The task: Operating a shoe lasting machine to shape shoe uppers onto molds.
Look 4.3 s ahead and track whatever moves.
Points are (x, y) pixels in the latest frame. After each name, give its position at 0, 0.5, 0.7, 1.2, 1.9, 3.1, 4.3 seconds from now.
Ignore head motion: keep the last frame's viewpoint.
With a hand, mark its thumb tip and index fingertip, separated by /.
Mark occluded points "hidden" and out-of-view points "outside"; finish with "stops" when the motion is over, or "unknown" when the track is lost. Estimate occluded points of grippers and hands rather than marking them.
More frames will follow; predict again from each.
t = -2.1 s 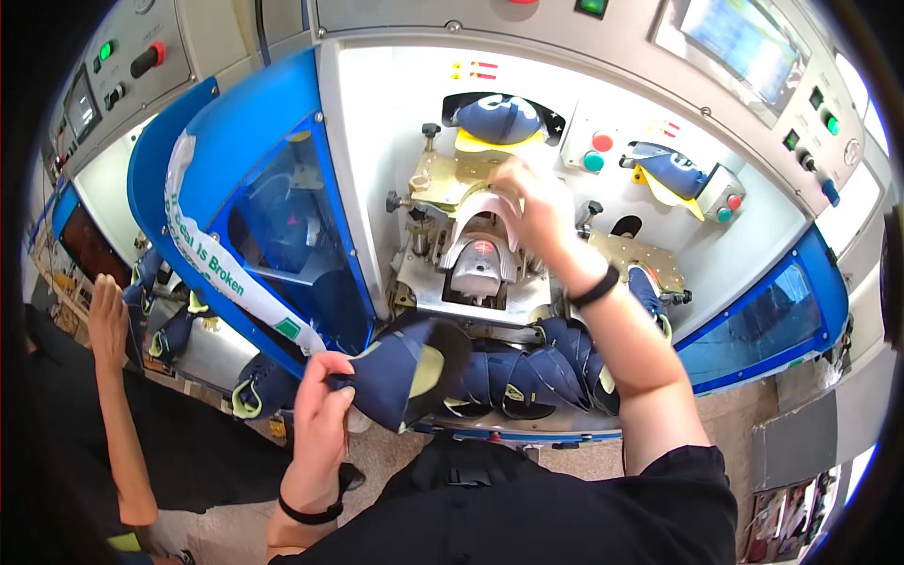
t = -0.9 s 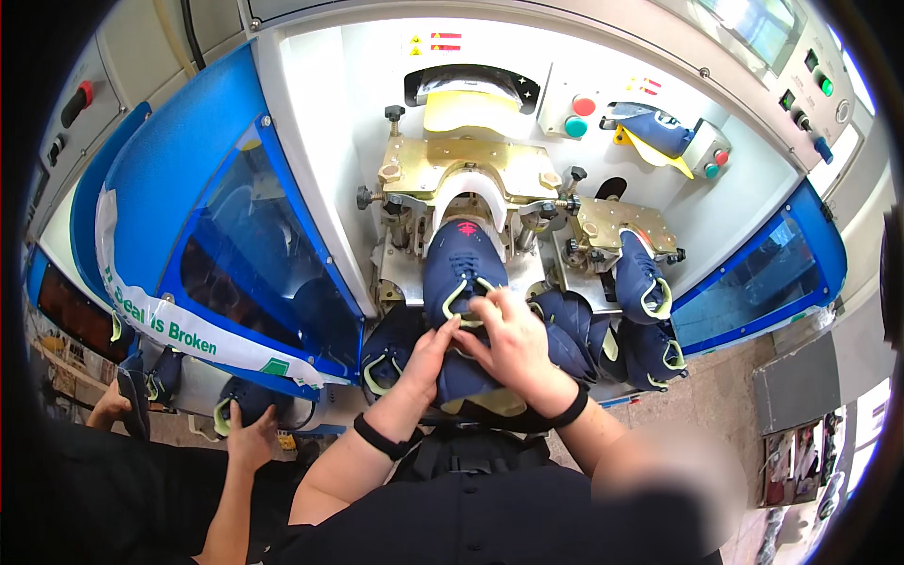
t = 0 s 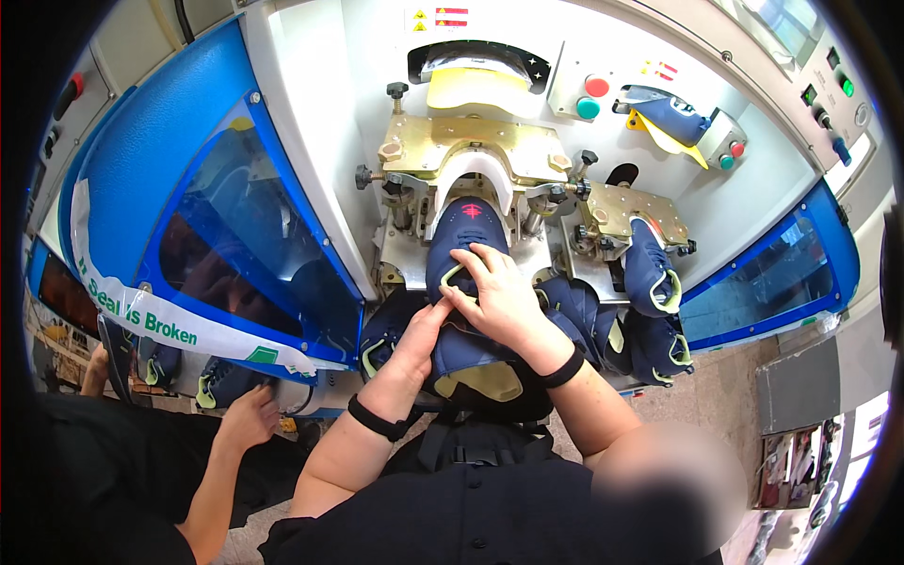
navy shoe upper with lime lining: (483, 370) (485, 368) (483, 367) (490, 369) (609, 369) (477, 66) (481, 68)
navy shoe upper with lime lining: (651, 267) (651, 267) (651, 267) (651, 267) (651, 267) (651, 267) (642, 283)
left hand: (447, 290)/(467, 293) (446, 291)/(464, 297) (442, 290)/(463, 299) (439, 301)/(460, 308) (614, 396)/(598, 353) (361, 347)/(399, 333) (615, 319)/(610, 307)
right hand: (451, 290)/(460, 252) (439, 287)/(465, 239) (439, 285)/(466, 237) (439, 295)/(466, 238) (589, 431)/(605, 371) (503, 85)/(526, 64) (614, 346)/(625, 333)

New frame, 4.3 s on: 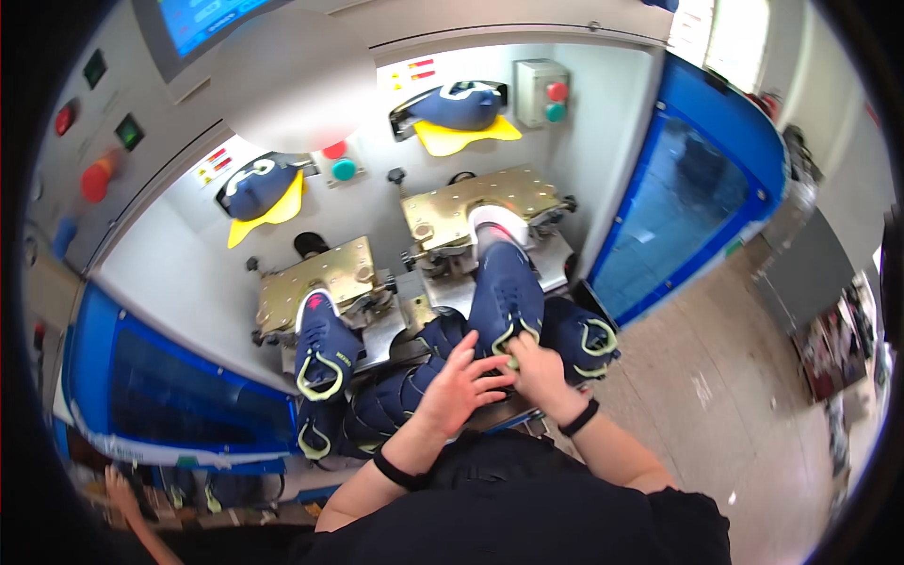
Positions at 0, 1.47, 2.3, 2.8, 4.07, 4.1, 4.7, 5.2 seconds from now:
navy shoe upper with lime lining: (506, 294) (575, 343) stops
navy shoe upper with lime lining: (458, 107) (458, 107) (456, 105) (511, 288) (503, 265) (503, 265) (504, 265) (496, 266)
left hand: (464, 352)/(474, 334) (245, 467)/(264, 408) (406, 426)/(419, 413) (490, 360)/(498, 341) (500, 306)/(506, 306) (500, 305)/(507, 307) (499, 310)/(508, 318) (499, 301)/(509, 313)
right hand: (505, 366)/(510, 350) (573, 361)/(576, 347) (474, 101)/(488, 78) (528, 359)/(543, 351) (510, 304)/(502, 272) (510, 304)/(502, 272) (495, 302)/(494, 273) (499, 300)/(491, 269)

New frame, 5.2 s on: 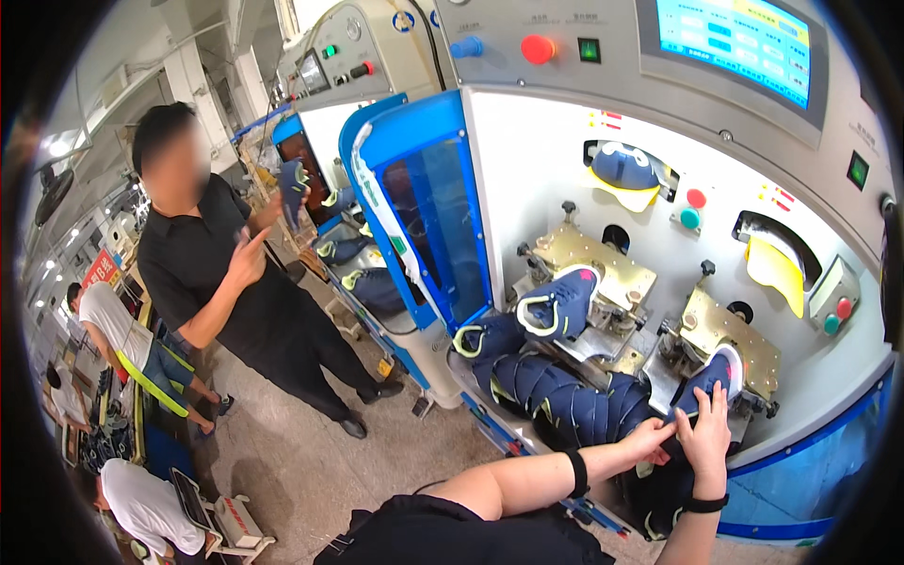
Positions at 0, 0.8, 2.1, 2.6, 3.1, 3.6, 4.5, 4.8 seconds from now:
navy shoe upper with lime lining: hidden hidden (656, 366) (780, 259) stops
left hand: (678, 415)/(671, 431) (576, 450)/(581, 440) (635, 352)/(660, 366) (565, 345)/(599, 360) (538, 369)/(569, 383) (505, 391)/(513, 396) (536, 321)/(541, 333) (536, 324)/(543, 331)
right hand: (681, 414)/(700, 390) (641, 446)/(648, 442) (639, 456)/(651, 440) (788, 273)/(799, 258) (792, 344)/(816, 323) (564, 392)/(562, 374) (494, 465)/(494, 469) (490, 456)/(498, 461)

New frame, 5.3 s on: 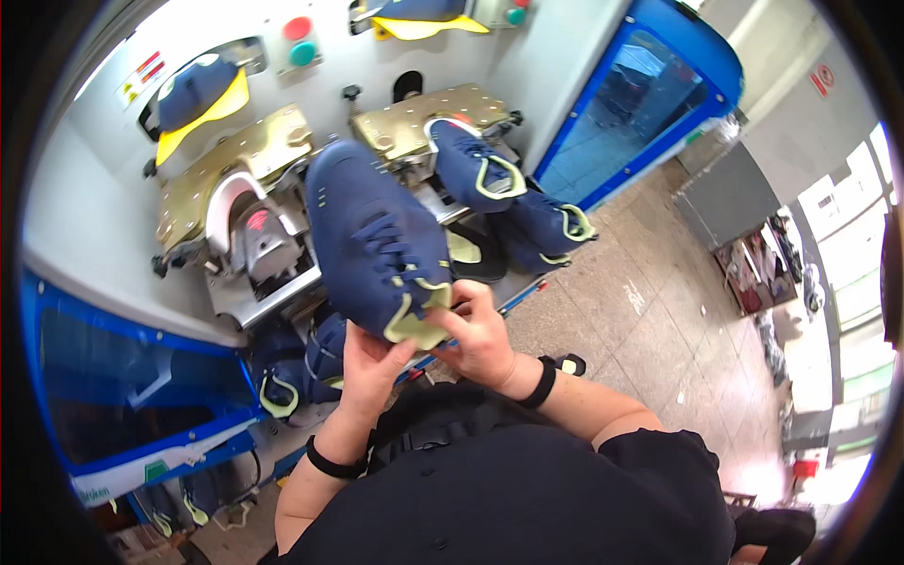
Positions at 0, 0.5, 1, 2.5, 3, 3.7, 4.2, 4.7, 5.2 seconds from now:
navy shoe upper with lime lining: (379, 243) (557, 208) (550, 217) hidden (555, 222) stops
navy shoe upper with lime lining: (569, 366) (569, 366) (569, 366) (567, 364) (602, 300) (534, 351) (289, 431) (271, 380) (261, 399)
left hand: (414, 340)/(385, 291) (480, 303)/(476, 277) (406, 302)/(411, 291) (465, 315)/(461, 332) (455, 325)/(444, 312) (538, 408)/(482, 377) (300, 460)/(263, 448) (279, 401)/(265, 419) (278, 448)/(275, 444)
right hand: (433, 346)/(428, 313) (591, 244)/(600, 227) (584, 242)/(590, 226) (544, 362)/(544, 366) (601, 335)/(594, 327) (559, 389)/(544, 365) (394, 425)/(372, 408) (349, 401)/(324, 393) (274, 480)/(252, 474)

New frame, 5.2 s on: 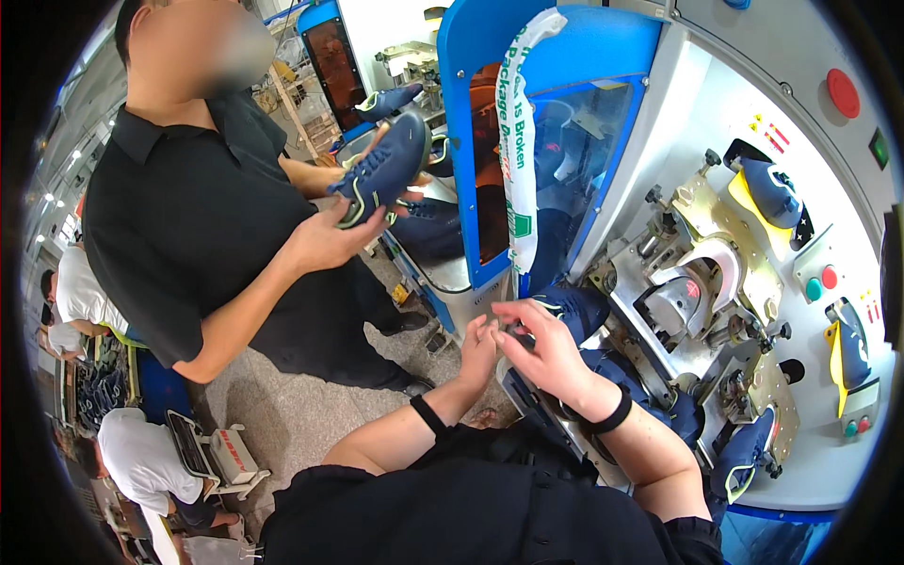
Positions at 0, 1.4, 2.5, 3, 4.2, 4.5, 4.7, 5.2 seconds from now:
navy shoe upper with lime lining: (770, 191) (770, 191) (770, 191) (767, 187) (671, 310) (674, 307) stops
navy shoe upper with gray insole: (384, 167) (584, 396) (701, 351) (678, 282) (637, 353) (635, 353) (635, 355) (626, 355)
left hand: (493, 321)/(488, 313) (520, 326)/(575, 345) (638, 381)/(661, 344) (647, 258)/(675, 274) (622, 328)/(638, 360) (618, 327)/(634, 357) (618, 329)/(634, 357) (602, 329)/(619, 349)
right hand: (503, 340)/(502, 315) (630, 349)/(613, 336) (738, 285)/(736, 274) (770, 179)/(797, 181) (610, 365)/(631, 337) (616, 361)/(636, 335) (621, 359)/(637, 335) (638, 362)/(653, 334)

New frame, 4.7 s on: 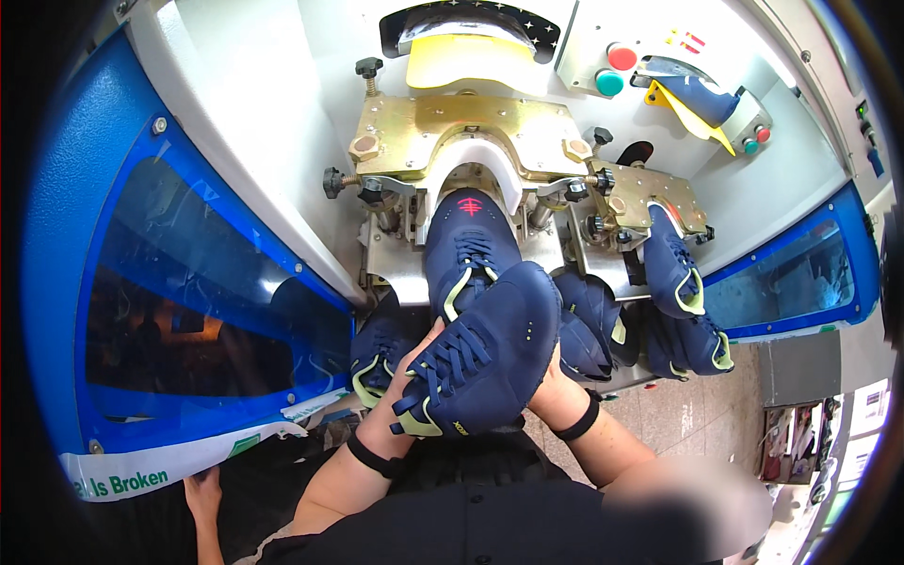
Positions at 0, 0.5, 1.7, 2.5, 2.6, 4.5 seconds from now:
navy shoe upper with lime lining: (469, 247) (465, 246) (477, 265) stops
navy shoe upper with lime lining: (672, 264) (672, 264) (672, 264) (753, 314) (752, 310) (753, 410)
navy shoe upper with gray insole: (480, 353) (474, 350) (426, 387) (586, 332) (593, 327) (445, 465)
left hand: (441, 325)/(483, 328) (430, 335)/(463, 330) (413, 380)/(453, 364) (566, 311)/(596, 307) (567, 302)/(598, 302) (475, 509)/(396, 479)
right hand: (474, 353)/(463, 322) (491, 353)/(475, 314) (604, 387)/(617, 382) (728, 340)/(734, 344) (721, 336)/(727, 341) (492, 400)/(472, 380)

